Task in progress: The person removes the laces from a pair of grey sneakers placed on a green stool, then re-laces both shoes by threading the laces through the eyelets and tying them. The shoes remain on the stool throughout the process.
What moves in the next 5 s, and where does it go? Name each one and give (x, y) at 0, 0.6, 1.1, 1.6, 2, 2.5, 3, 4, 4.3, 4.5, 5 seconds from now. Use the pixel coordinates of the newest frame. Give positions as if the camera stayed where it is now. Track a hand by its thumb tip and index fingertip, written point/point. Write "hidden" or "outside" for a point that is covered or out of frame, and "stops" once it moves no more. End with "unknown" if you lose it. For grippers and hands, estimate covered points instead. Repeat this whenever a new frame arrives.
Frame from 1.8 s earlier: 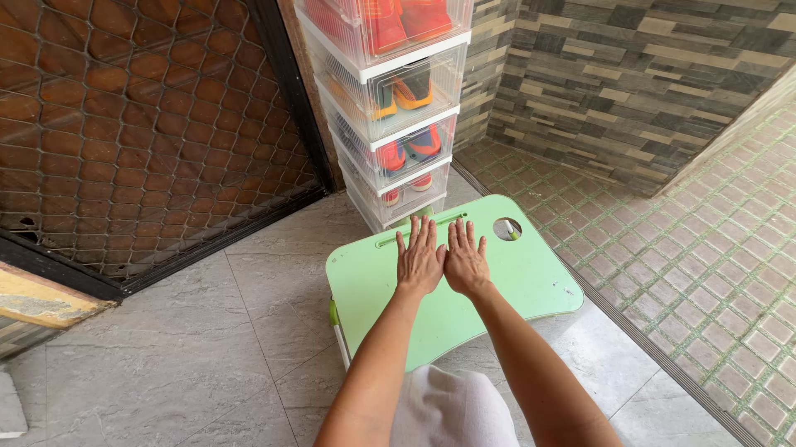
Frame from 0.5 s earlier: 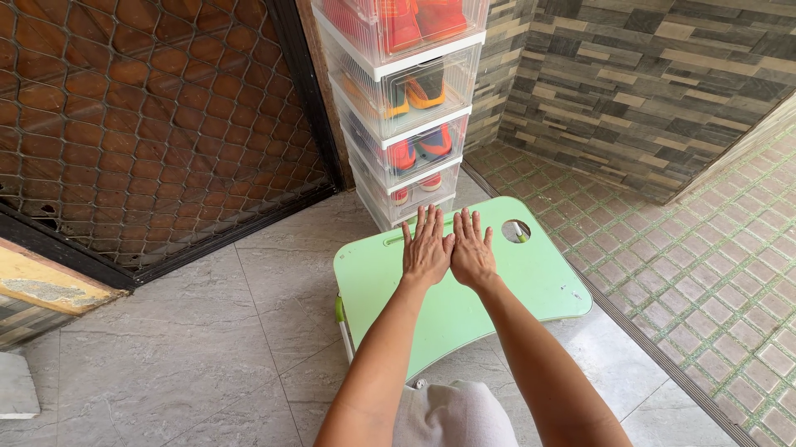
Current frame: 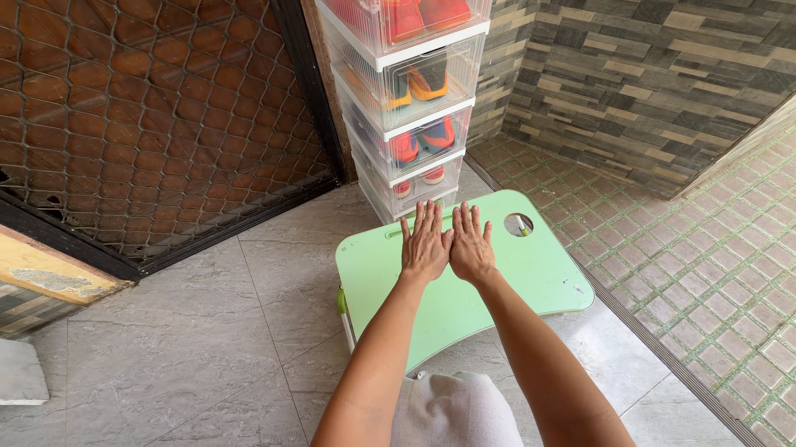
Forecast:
left hand: (450, 230)/(437, 204) (451, 215)/(439, 192) (469, 123)/(451, 99) outside outside outside outside outside outside outside outside
right hand: (449, 232)/(458, 209) (447, 220)/(457, 194) (464, 130)/(476, 105) outside outside outside outside outside outside outside outside

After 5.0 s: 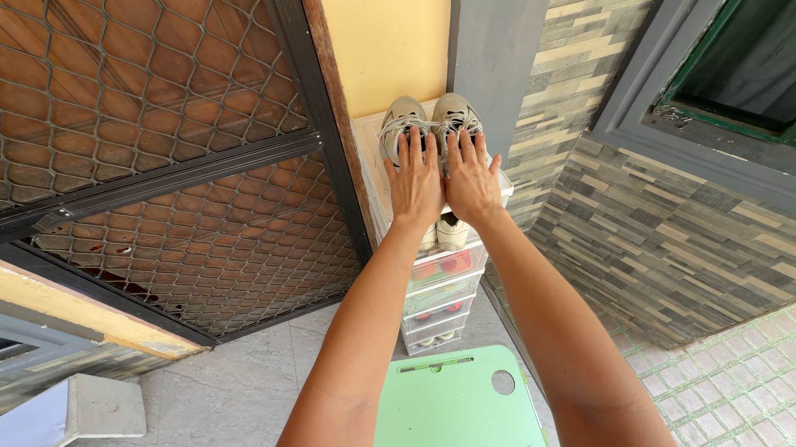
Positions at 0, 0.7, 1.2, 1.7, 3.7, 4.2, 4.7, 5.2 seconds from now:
grey sneaker: (403, 129) (405, 131) (407, 125) (393, 135) hidden outside outside outside
grey sneaker: (456, 124) (459, 128) (463, 123) (455, 134) hidden outside stops
left hand: (440, 179)/(427, 134) (428, 170)/(427, 164) (429, 183)/(433, 171) (427, 189)/(431, 173) (441, 370)/(443, 370) (436, 396)/(436, 395) (431, 405)/(433, 401) (426, 405)/(427, 401)
right hand: (444, 178)/(456, 136) (461, 190)/(458, 161) (468, 185)/(464, 161) (463, 191)/(457, 163) unknown

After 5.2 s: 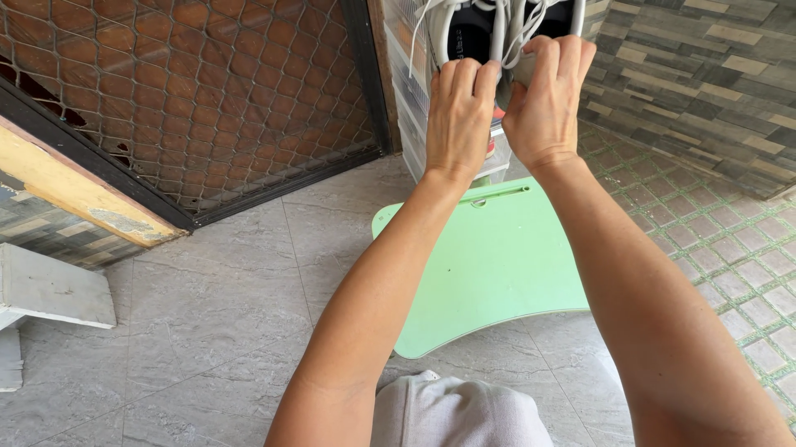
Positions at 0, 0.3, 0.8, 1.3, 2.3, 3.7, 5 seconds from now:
grey sneaker: (468, 30) (458, 37) (450, 83) (460, 127) (455, 176) (448, 194) (445, 199)
grey sneaker: (545, 22) (536, 32) (523, 87) (531, 134) (504, 186) (495, 187) (493, 196)
left hand: (487, 107)/(495, 67) (476, 114)/(487, 82) (478, 175)/(482, 144) (483, 209)/(488, 178) (472, 242)/(473, 220) (451, 210)/(450, 198) (440, 219)/(439, 205)
right hand: (529, 93)/(528, 52) (520, 107)/(521, 68) (513, 171)/(513, 136) (521, 204)/(520, 175) (499, 239)/(498, 219) (486, 223)/(490, 218) (471, 237)/(483, 209)

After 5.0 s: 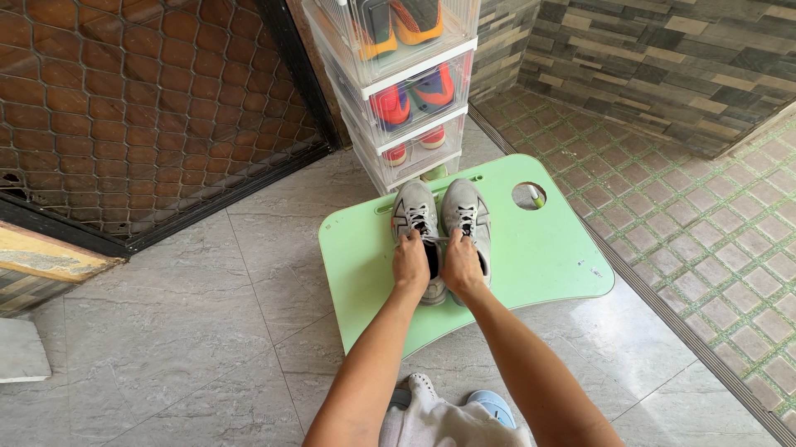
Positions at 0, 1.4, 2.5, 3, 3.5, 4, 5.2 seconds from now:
grey sneaker: (418, 230) (400, 254) (396, 251) (399, 254) (395, 252) (395, 252) (401, 249)
grey sneaker: (466, 226) (441, 248) stops
white shoelace: (419, 223) (365, 255) (342, 232) (361, 237) (340, 238) (340, 239) (363, 245)
left hand: (413, 251)/(412, 236) (392, 236)/(396, 236) (401, 251)/(398, 244) (402, 251)/(397, 248) (401, 248)/(399, 243) (406, 244)/(403, 244) (399, 246)/(396, 244)
right hand: (447, 270)/(458, 238) (406, 248)/(404, 236) (421, 208)/(421, 207) (476, 194)/(474, 196) (415, 245)/(410, 236) (413, 242)/(411, 239) (418, 244)/(421, 242)

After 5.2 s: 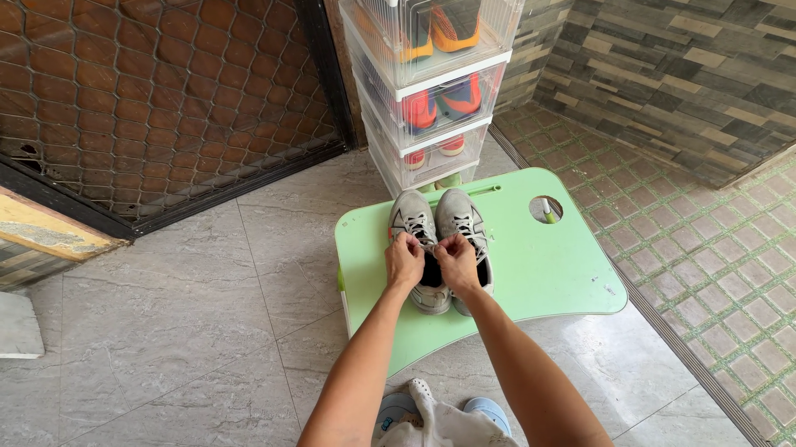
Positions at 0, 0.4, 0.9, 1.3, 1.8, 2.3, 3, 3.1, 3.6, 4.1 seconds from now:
left hand: (417, 247)/(414, 245) (418, 253)/(421, 247) (416, 252)/(416, 250) (415, 253)/(414, 252) (417, 250)/(421, 243) (410, 271)/(411, 245) (383, 210)/(378, 226) (371, 210)/(361, 216) (408, 256)/(406, 245) (405, 255)/(405, 248)
right hand: (437, 246)/(440, 245) (438, 251)/(438, 240) (458, 235)/(455, 225) (478, 210)/(475, 196) (429, 261)/(425, 252) (445, 243)/(446, 235) (520, 187)/(527, 179) (522, 196)/(527, 188) (432, 253)/(424, 238) (431, 245)/(431, 244)

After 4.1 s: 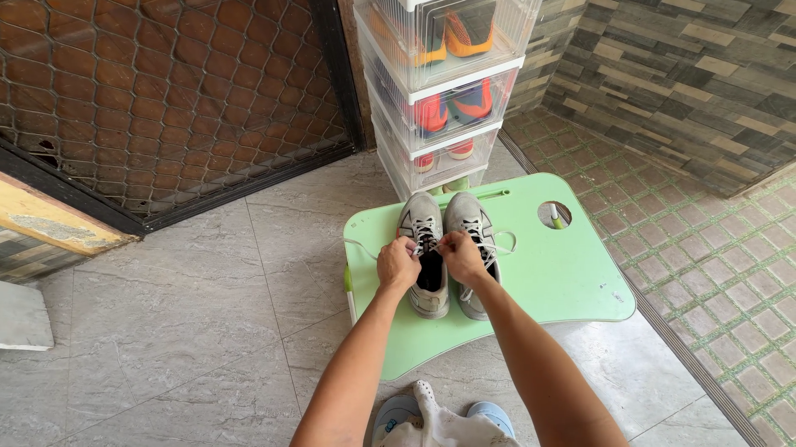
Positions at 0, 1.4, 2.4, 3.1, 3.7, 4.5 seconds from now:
right hand: (441, 247)/(440, 246) (444, 252)/(437, 245) (449, 256)/(438, 234) (467, 232)/(465, 230) (445, 254)/(437, 240) (461, 241)/(465, 227)

